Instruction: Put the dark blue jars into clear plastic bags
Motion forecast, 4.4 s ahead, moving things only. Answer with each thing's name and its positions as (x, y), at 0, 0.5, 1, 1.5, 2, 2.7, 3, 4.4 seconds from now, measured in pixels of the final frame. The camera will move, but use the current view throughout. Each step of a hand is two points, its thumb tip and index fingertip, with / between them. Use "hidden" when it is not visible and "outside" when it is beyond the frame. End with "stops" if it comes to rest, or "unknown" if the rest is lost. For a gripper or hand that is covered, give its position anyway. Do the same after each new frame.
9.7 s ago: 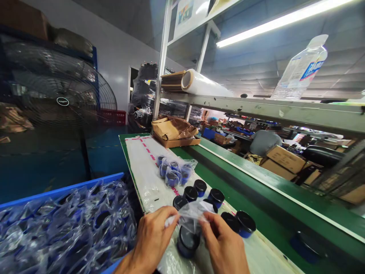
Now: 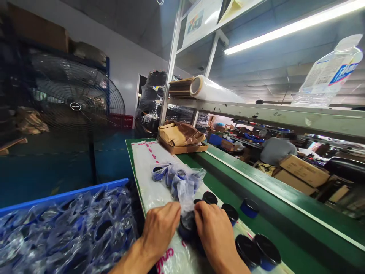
clear plastic bag: (186, 199) (190, 203) (187, 215) (186, 222) (186, 222) (184, 222) (187, 220) (182, 217)
dark blue jar with black lid: (188, 225) (188, 224) (186, 228) (185, 231) (185, 228) (184, 226) (185, 224) (182, 219)
left hand: (176, 209)/(179, 214) (176, 208)/(180, 213) (174, 219)/(175, 223) (171, 228)/(173, 234) (170, 232)/(173, 234) (179, 234)/(182, 224) (179, 236)/(181, 217) (183, 224)/(169, 233)
right hand: (199, 210)/(194, 213) (203, 214)/(199, 219) (201, 222)/(197, 229) (198, 237)/(194, 240) (196, 240)/(191, 239) (196, 232)/(191, 236) (193, 242)/(189, 240) (195, 223)/(189, 221)

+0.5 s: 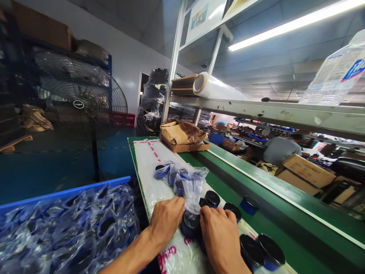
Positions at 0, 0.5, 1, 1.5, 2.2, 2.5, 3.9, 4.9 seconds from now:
clear plastic bag: (192, 201) (189, 213) (188, 220) (188, 220) (187, 220) (189, 218) (185, 215) (191, 218)
dark blue jar with black lid: (190, 222) (189, 226) (187, 229) (188, 226) (186, 224) (188, 222) (185, 218) (192, 222)
bunch of clear plastic bags: hidden hidden hidden hidden hidden hidden (145, 253) (159, 245)
left hand: (179, 206)/(182, 211) (176, 217)/(177, 221) (174, 226)/(175, 232) (173, 230)/(176, 232) (182, 232)/(185, 222) (182, 234)/(184, 215) (186, 222)/(172, 230) (189, 214)/(184, 214)
right hand: (206, 212)/(202, 217) (204, 220)/(200, 228) (200, 235)/(196, 239) (199, 238)/(193, 237) (199, 230)/(193, 234) (195, 240)/(192, 238) (197, 222)/(192, 219) (199, 210)/(198, 207)

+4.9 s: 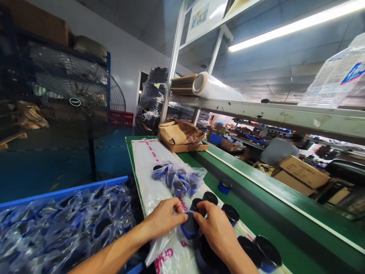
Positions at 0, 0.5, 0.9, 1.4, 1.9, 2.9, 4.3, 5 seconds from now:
clear plastic bag: (189, 221) (191, 219) (190, 213) (186, 213) (183, 213) (185, 208) (184, 222) (183, 215)
dark blue jar with black lid: (190, 225) (191, 221) (191, 216) (186, 215) (183, 215) (184, 212) (185, 227) (184, 219)
bunch of clear plastic bags: (156, 248) hidden hidden hidden hidden (151, 239) (147, 244) (152, 245)
left hand: (187, 216)/(182, 217) (182, 207)/(185, 212) unknown
right hand: (198, 212)/(196, 209) (200, 212)/(195, 208) (197, 217)/(196, 204) (196, 214)/(191, 208) (182, 224)/(185, 199) (191, 215)/(190, 219) (185, 234)/(185, 213) (183, 226)/(184, 201)

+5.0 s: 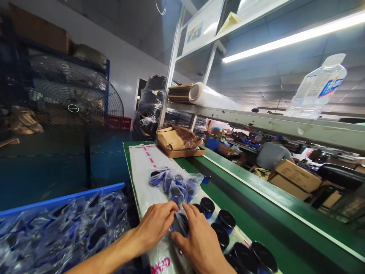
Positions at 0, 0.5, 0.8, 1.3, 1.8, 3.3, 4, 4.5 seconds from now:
clear plastic bag: (180, 221) (181, 221) (184, 218) (182, 219) (179, 228) (174, 238) (181, 232) (180, 229)
dark blue jar with black lid: (181, 225) (184, 225) (187, 220) (185, 222) (180, 229) (176, 241) (184, 234) (183, 232)
bunch of clear plastic bags: (149, 253) (152, 255) (155, 256) (157, 257) (148, 253) (153, 255) (153, 258) (157, 263)
left hand: (173, 212)/(179, 212) (176, 211)/(175, 220) (177, 219)/(178, 213) (172, 216)/(172, 221) (179, 222)/(175, 219) (173, 221)/(171, 220) (175, 223)/(175, 221) (167, 223)/(175, 213)
right hand: (180, 232)/(182, 207) (184, 227)/(187, 211) (184, 221)/(190, 216) (184, 222)/(189, 213) (180, 230)/(182, 215) (184, 260)/(170, 223) (190, 247)/(185, 224) (188, 244)/(185, 221)

